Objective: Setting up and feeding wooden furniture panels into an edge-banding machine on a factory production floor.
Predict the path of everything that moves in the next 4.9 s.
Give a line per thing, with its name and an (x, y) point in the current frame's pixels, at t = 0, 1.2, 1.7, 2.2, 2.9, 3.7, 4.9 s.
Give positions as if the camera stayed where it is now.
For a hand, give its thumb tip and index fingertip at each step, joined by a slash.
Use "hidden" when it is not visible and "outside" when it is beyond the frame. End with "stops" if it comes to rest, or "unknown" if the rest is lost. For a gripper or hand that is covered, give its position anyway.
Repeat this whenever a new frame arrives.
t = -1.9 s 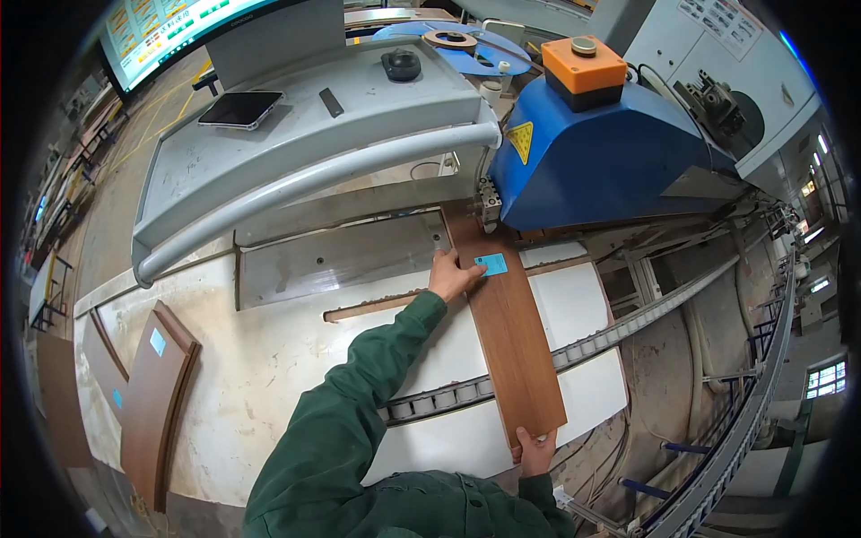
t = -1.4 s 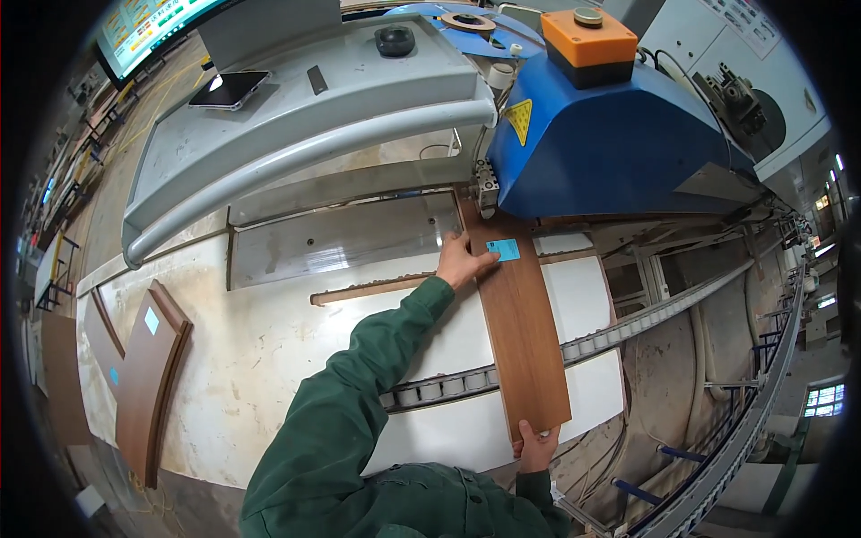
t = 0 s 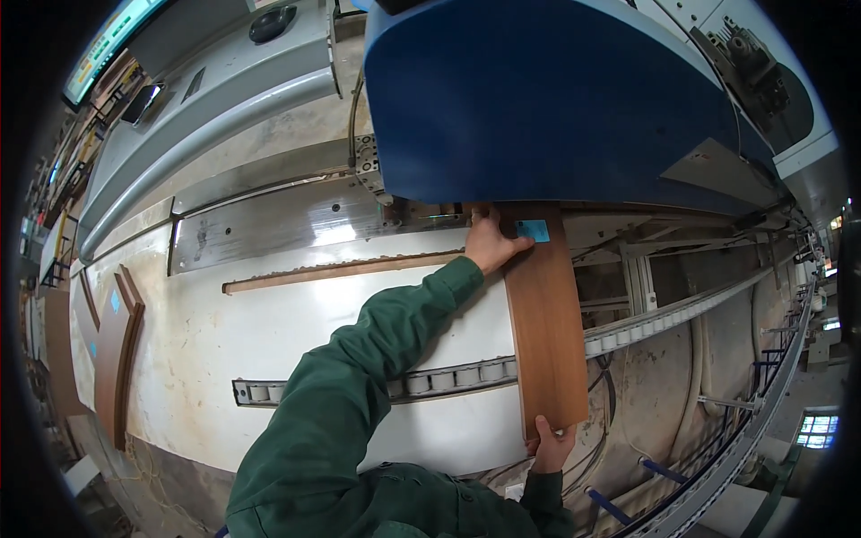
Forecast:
long brown wooden panel with blue label: (546, 327) (370, 519) stops
long brown wooden panel with blue label: (110, 356) (110, 356) (120, 344) (127, 352) (74, 452) outside (500, 461)
left hand: (530, 243)/(497, 207) (167, 328)/(144, 302) (117, 345)/(107, 346) (126, 364)/(119, 366) unknown
right hand: (544, 417)/(564, 408) (530, 448)/(537, 439) (177, 396)/(183, 387) (140, 368)/(150, 368) (139, 459)/(137, 443) outside (506, 500)/(505, 483)

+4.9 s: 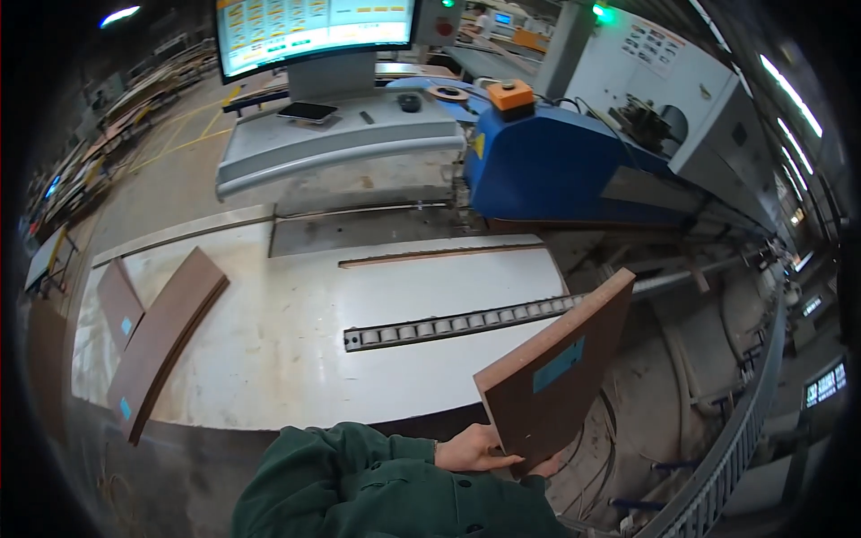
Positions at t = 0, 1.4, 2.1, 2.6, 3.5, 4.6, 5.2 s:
long brown wooden panel with blue label: (558, 377) (473, 319) (478, 306) (482, 302) (539, 307) (603, 299) (684, 277)
left hand: (519, 455)/(522, 445) (424, 272)/(414, 260) (449, 260)/(442, 254) (456, 261)/(444, 256) (514, 255)/(496, 247) (574, 252)/(554, 243) (187, 306)/(172, 297)
right hand: (562, 449)/(555, 443) (506, 415)/(517, 421) (500, 399)/(527, 396) (499, 400)/(528, 392) (557, 380)/(579, 375) (619, 350)/(629, 356) (446, 375)/(445, 368)

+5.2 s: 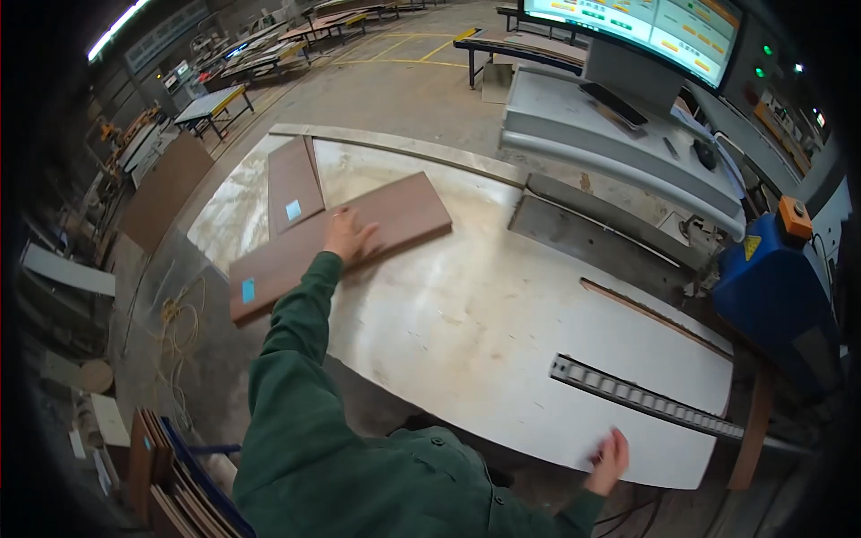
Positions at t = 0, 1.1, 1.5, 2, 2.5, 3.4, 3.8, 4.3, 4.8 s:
long brown wooden panel with blue label: (343, 243) (350, 293) (356, 396) (485, 535) (628, 521) (646, 404) (664, 394) (674, 383) (684, 378)
left hand: (376, 230)/(359, 212) (309, 299)/(301, 311) (311, 393)/(321, 386) (381, 465)/(403, 437) (526, 447)/(558, 408) (609, 360)/(599, 373) (636, 368)/(616, 371) (650, 330)/(645, 320) (662, 327)/(656, 317)
right hand: (608, 442)/(609, 433) (351, 345)/(362, 341) (366, 465)/(371, 452) outside/(491, 519) outside/(592, 533) (602, 515)/(593, 507) (612, 514)/(601, 509) (629, 502)/(621, 496) (638, 486)/(632, 485)

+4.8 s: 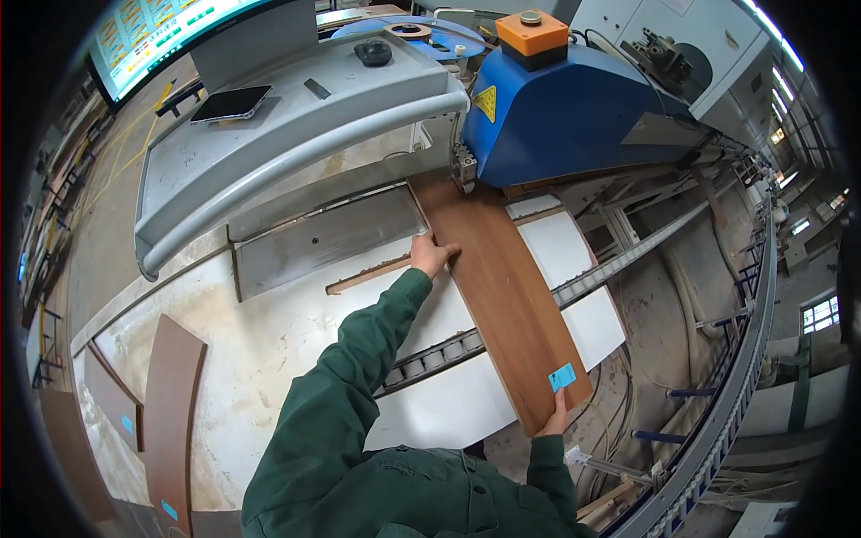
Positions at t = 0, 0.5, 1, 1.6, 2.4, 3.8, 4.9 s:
long brown wooden panel with blue label: (509, 296) (501, 302) (524, 303) (549, 305) (582, 281) (679, 220) (679, 220)
long brown wooden panel with blue label: (171, 417) (171, 417) (171, 417) (171, 417) (171, 417) (185, 405) (222, 464)
left hand: (457, 247)/(446, 240) (455, 251)/(441, 242) (486, 245)/(465, 234) (524, 230)/(498, 222) (571, 211)/(543, 207) (156, 472)/(155, 481) (226, 524)/(245, 514)
right hand: (562, 390)/(559, 386) (558, 392)/(565, 394) (581, 383)/(579, 382) (604, 363)/(600, 363) (640, 329)/(629, 332) (343, 442)/(344, 437) (393, 532)/(390, 522)

